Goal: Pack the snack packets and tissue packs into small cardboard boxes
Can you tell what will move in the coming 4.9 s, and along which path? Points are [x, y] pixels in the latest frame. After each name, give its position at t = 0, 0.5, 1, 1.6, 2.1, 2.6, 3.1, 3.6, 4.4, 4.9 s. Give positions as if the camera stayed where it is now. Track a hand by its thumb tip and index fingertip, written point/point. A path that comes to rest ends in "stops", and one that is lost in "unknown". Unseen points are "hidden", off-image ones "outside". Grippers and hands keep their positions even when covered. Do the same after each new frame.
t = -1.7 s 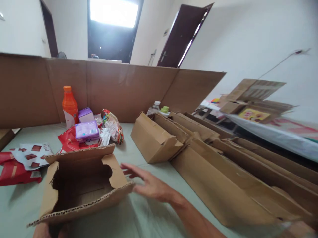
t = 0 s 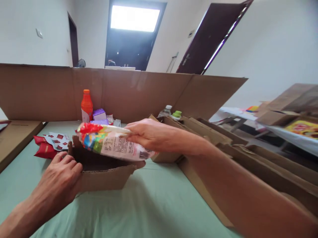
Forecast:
small cardboard box: [104, 169] [95, 169] [95, 165] [98, 160] [101, 162] [97, 164] [99, 167] [85, 172] [20, 121] [22, 119]
colourful snack bag: [113, 142] [93, 158] [91, 161] [96, 151] [96, 151] hidden hidden hidden hidden hidden
left hand: [78, 170]/[77, 179] [70, 174]/[74, 179] [69, 172]/[74, 176] [74, 163]/[71, 146] [77, 161]/[83, 157] [75, 161]/[84, 153] [83, 179]/[87, 160] [64, 195]/[70, 175] [17, 122]/[12, 119] unknown
right hand: [126, 138]/[138, 143] [105, 152]/[104, 157] [108, 156]/[102, 162] [119, 167]/[117, 145] [115, 152]/[114, 133] [114, 166]/[106, 154] [115, 162]/[106, 156] [122, 164]/[109, 155] [96, 177]/[92, 176] [97, 167]/[94, 161]

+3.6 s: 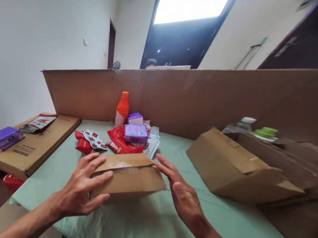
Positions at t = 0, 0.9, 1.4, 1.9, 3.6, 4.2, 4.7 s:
small cardboard box with torn flap: [238, 167] [238, 167] [238, 167] [233, 160] [161, 215] [151, 199] [165, 210]
small cardboard box: [128, 176] [67, 114] [70, 112] [73, 110] stops
purple tissue pack: [136, 133] [136, 133] [136, 133] [136, 133] [218, 132] [156, 196] [146, 201]
left hand: [104, 191]/[112, 173] [64, 114]/[61, 111] unknown
right hand: [172, 179]/[152, 163] [127, 181]/[123, 179] [130, 172]/[126, 164] [250, 162]/[245, 160] [231, 148]/[188, 137] [175, 200]/[151, 183] [125, 183]/[141, 183]

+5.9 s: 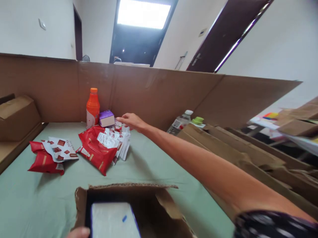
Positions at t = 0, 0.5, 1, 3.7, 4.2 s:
small cardboard box with torn flap: hidden hidden hidden [131, 220] [122, 234]
purple tissue pack: [107, 118] [114, 116] hidden hidden hidden

